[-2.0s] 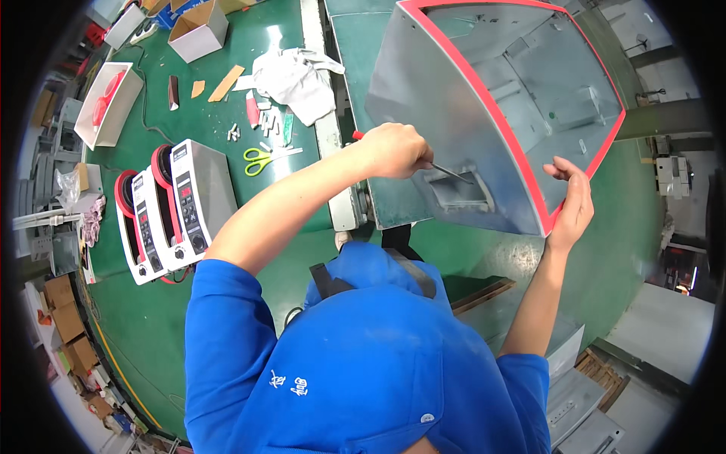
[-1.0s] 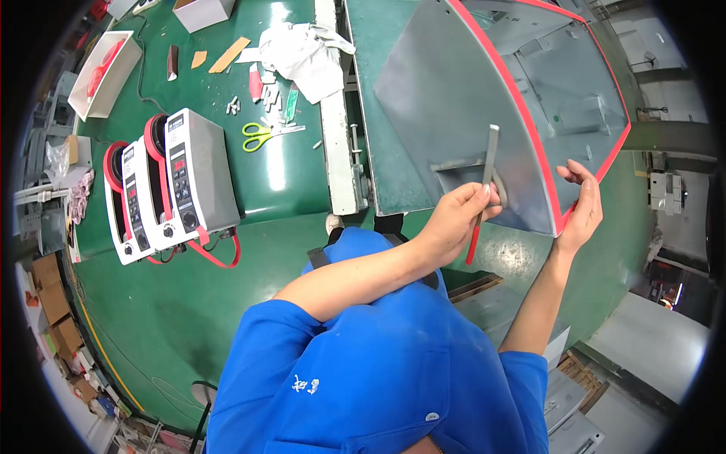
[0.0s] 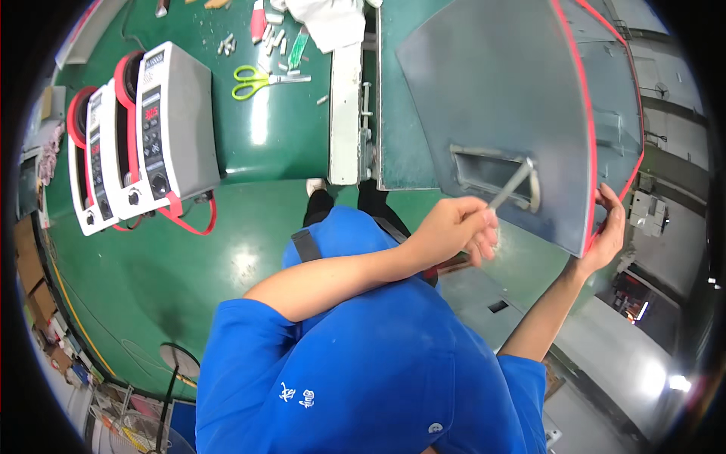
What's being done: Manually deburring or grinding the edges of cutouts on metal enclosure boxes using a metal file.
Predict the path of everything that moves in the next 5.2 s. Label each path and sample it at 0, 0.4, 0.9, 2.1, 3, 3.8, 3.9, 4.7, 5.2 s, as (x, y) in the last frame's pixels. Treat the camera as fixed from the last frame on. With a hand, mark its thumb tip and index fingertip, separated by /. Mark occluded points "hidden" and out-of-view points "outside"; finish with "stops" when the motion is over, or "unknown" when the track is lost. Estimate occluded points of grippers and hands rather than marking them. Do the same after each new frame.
metal file with red handle: (485, 213) (483, 246) (462, 224) (578, 234) (593, 100) (580, 131) (579, 133) (579, 141) (584, 138)
gray metal enclosure with red-taped rim: (528, 113) (519, 126) (521, 119) (629, 163) (593, 98) (602, 105) (607, 108) (610, 120) (610, 120)
left hand: (491, 214)/(498, 227) (506, 230)/(502, 251) (464, 222)/(464, 230) (615, 225)/(629, 222) (626, 150)/(631, 143) (624, 144)/(618, 132) (626, 142)/(619, 131) (635, 149)/(633, 137) (647, 172)/(650, 162)
right hand: (620, 211)/(605, 187) (627, 220)/(610, 192) (624, 222)/(611, 192) (572, 238)/(570, 232) (592, 104)/(586, 101) (585, 134)/(579, 133) (584, 134)/(579, 135) (583, 143)/(577, 147) (586, 143)/(584, 136)

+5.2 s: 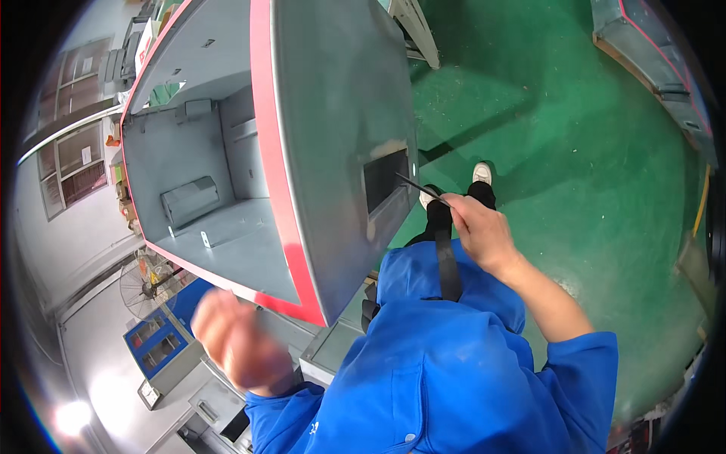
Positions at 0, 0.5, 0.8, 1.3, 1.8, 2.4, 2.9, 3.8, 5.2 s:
metal file with red handle: (447, 202) (449, 195) (447, 193) (443, 193) (441, 193) (446, 194) (439, 193) (415, 246) (453, 203)
gray metal enclosure with red-taped rim: (278, 148) (283, 111) (287, 115) (288, 122) (290, 120) (293, 120) (289, 122) (273, 122) (279, 117)
left hand: (282, 346)/(241, 317) (271, 306)/(258, 238) (268, 291)/(270, 253) (267, 304)/(274, 273) (269, 303)/(277, 270) (267, 300)/(276, 266) (269, 293)/(274, 259) (273, 270)/(279, 249) (275, 274)/(279, 263)
right hand: (456, 215)/(448, 198) (472, 208)/(451, 187) (465, 203)/(446, 184) (461, 204)/(439, 184) (461, 204)/(443, 188) (458, 199)/(450, 188) (449, 200)/(443, 196) (444, 276)/(405, 233) (474, 209)/(441, 189)

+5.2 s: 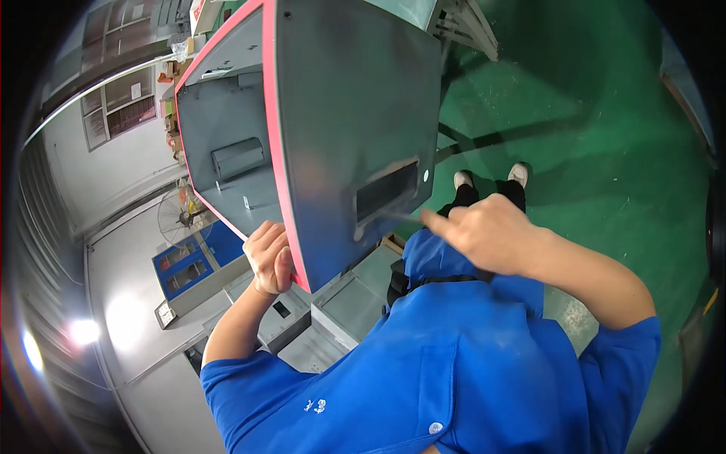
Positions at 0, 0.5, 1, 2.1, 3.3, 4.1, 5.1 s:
metal file with red handle: (433, 224) (419, 248) (423, 249) (442, 233) (417, 257) (408, 257) (406, 267)
gray metal enclosure with red-taped rim: (309, 131) (315, 136) (313, 142) (314, 141) (323, 153) stops
left hand: (291, 248)/(296, 237) (288, 251)/(298, 238) (290, 249)/(299, 237) (291, 247)/(298, 240) (283, 228)/(283, 219) (288, 222)/(286, 215) (280, 223)/(280, 212)
right hand: (450, 233)/(427, 211) (400, 238)/(406, 265) (401, 240)/(413, 261) (417, 224)/(426, 243) (411, 255)/(389, 238) (396, 248)/(380, 239) (386, 252)/(374, 245)

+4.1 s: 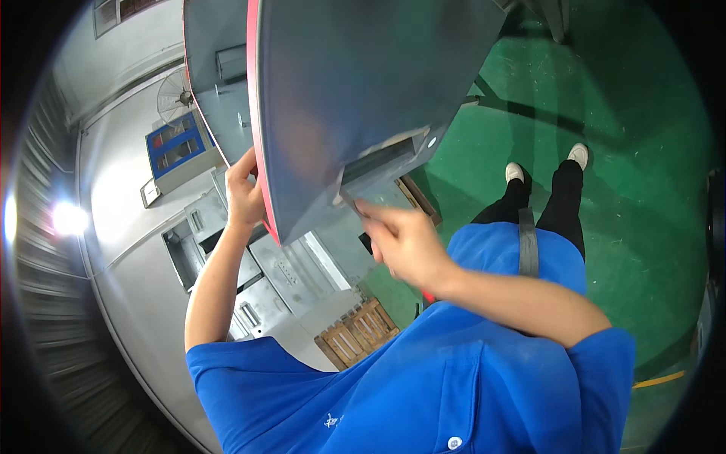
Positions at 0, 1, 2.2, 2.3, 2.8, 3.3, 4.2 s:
metal file with red handle: (381, 236) (376, 248) (378, 230) (381, 239) (384, 247) (378, 248) (370, 262)
left hand: (274, 167)/(275, 155) (266, 165)/(269, 150) (273, 152)/(275, 136) stops
right hand: (372, 226)/(361, 207) (361, 231)/(353, 212) (364, 220)/(354, 205) (371, 229)/(362, 217) (368, 226)/(356, 216) (363, 234)/(356, 212) (356, 246)/(353, 224)

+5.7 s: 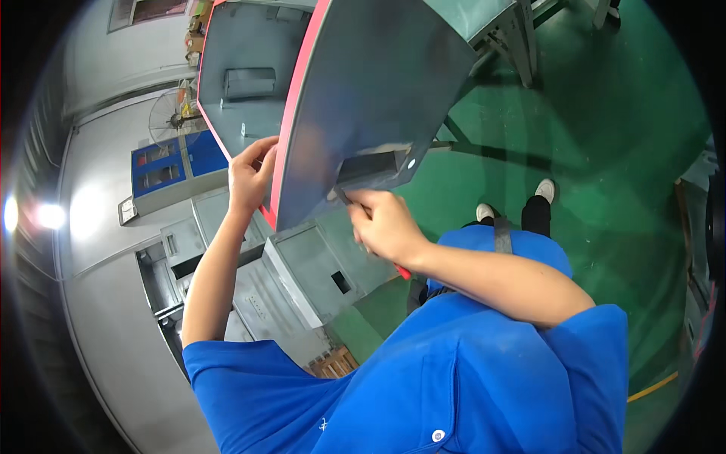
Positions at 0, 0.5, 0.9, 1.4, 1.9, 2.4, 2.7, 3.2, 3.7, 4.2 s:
metal file with red handle: (365, 225) (412, 211) (436, 227) (458, 226) (446, 240) (450, 254) (458, 257) (569, 269) (525, 264) (442, 234)
gray metal enclosure with red-taped rim: (329, 91) (327, 90) (311, 85) (311, 85) (311, 85) (311, 85) (311, 85) (343, 104) (337, 129) (327, 131)
left hand: (275, 150)/(278, 141) (265, 145)/(268, 134) (330, 202)/(337, 190) (332, 213)/(333, 190) (421, 244)/(434, 225) (444, 239)/(455, 217) (420, 243)/(421, 225) (244, 165)/(236, 150) (219, 195)/(229, 180) (212, 203)/(235, 199)
right hand: (354, 211)/(342, 204) (414, 207)/(409, 205) (433, 222)/(424, 224) (454, 220)/(446, 222) (442, 236)/(437, 232) (445, 259)/(446, 245) (468, 258)/(461, 248) (566, 269)/(562, 270) (526, 262)/(519, 263) (450, 240)/(438, 228)

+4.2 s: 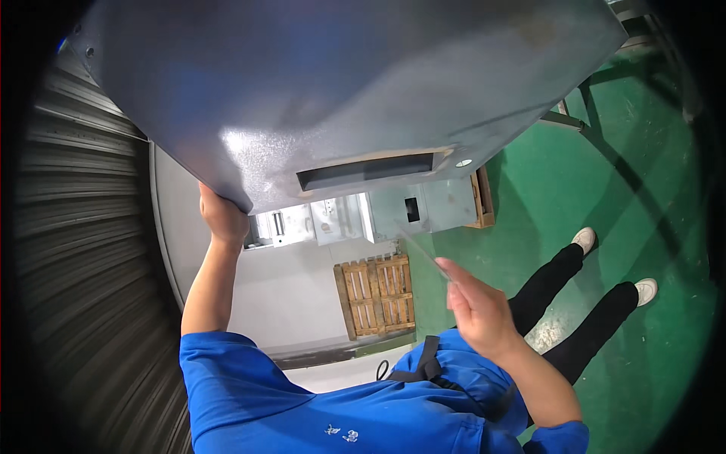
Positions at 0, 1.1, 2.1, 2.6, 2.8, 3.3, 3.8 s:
metal file with red handle: (449, 279) (373, 239) (331, 258) (343, 243) (329, 254) (326, 258) (333, 244)
gray metal enclosure with red-taped rim: (346, 91) (337, 87) (332, 90) (341, 83) (341, 80) (353, 85) (371, 79)
left hand: (199, 176)/(227, 166) (203, 179)/(229, 170) (202, 168)/(226, 153) (209, 163)/(230, 145) (208, 160)/(230, 140) (208, 151)/(232, 126) (219, 142)/(253, 116)
right hand: (454, 291)/(449, 271) (378, 241)/(370, 242) (328, 264)/(333, 275) (343, 244)/(338, 247) (330, 257)/(330, 263) (322, 255)/(321, 260) (326, 237)/(327, 230)

